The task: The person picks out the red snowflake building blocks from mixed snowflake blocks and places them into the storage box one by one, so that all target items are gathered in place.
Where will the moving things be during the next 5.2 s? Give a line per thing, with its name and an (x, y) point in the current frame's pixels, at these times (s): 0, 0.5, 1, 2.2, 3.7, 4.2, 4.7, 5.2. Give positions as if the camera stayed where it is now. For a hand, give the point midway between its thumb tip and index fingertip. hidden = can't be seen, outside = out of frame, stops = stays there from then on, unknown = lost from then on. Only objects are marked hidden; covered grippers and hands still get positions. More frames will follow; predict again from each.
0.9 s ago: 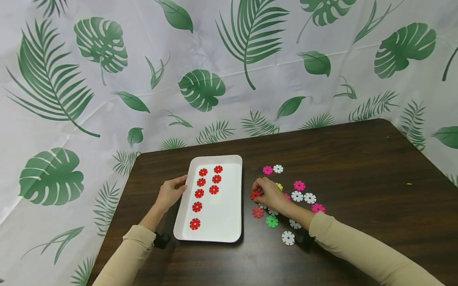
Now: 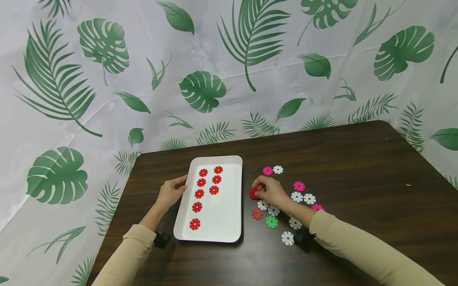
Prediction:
red snowflake block: (255, 193) (249, 190) (237, 188) (211, 201) stops
right hand: (257, 191) (252, 188) (240, 186) (214, 199) (213, 198) (214, 196) (219, 191) (238, 189)

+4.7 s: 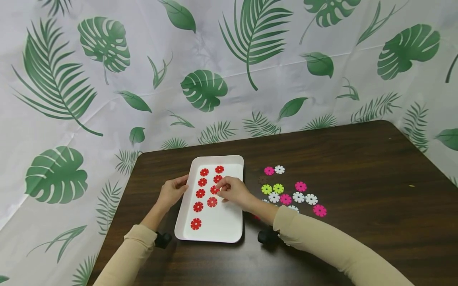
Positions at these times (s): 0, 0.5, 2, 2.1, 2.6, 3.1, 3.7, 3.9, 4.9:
red snowflake block: (259, 214) (259, 214) (259, 214) (259, 214) (258, 214) (258, 214) (259, 214) (259, 213) (255, 204)
right hand: (220, 191) (240, 189) (259, 210) (259, 211) (259, 213) (259, 214) (260, 213) (260, 212) (256, 201)

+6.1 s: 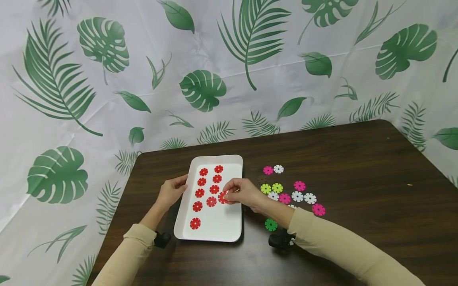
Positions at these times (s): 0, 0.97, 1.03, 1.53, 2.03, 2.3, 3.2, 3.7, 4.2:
red snowflake block: (223, 198) (210, 207) (210, 208) (210, 214) stops
right hand: (226, 195) (213, 205) (212, 205) (211, 211) stops

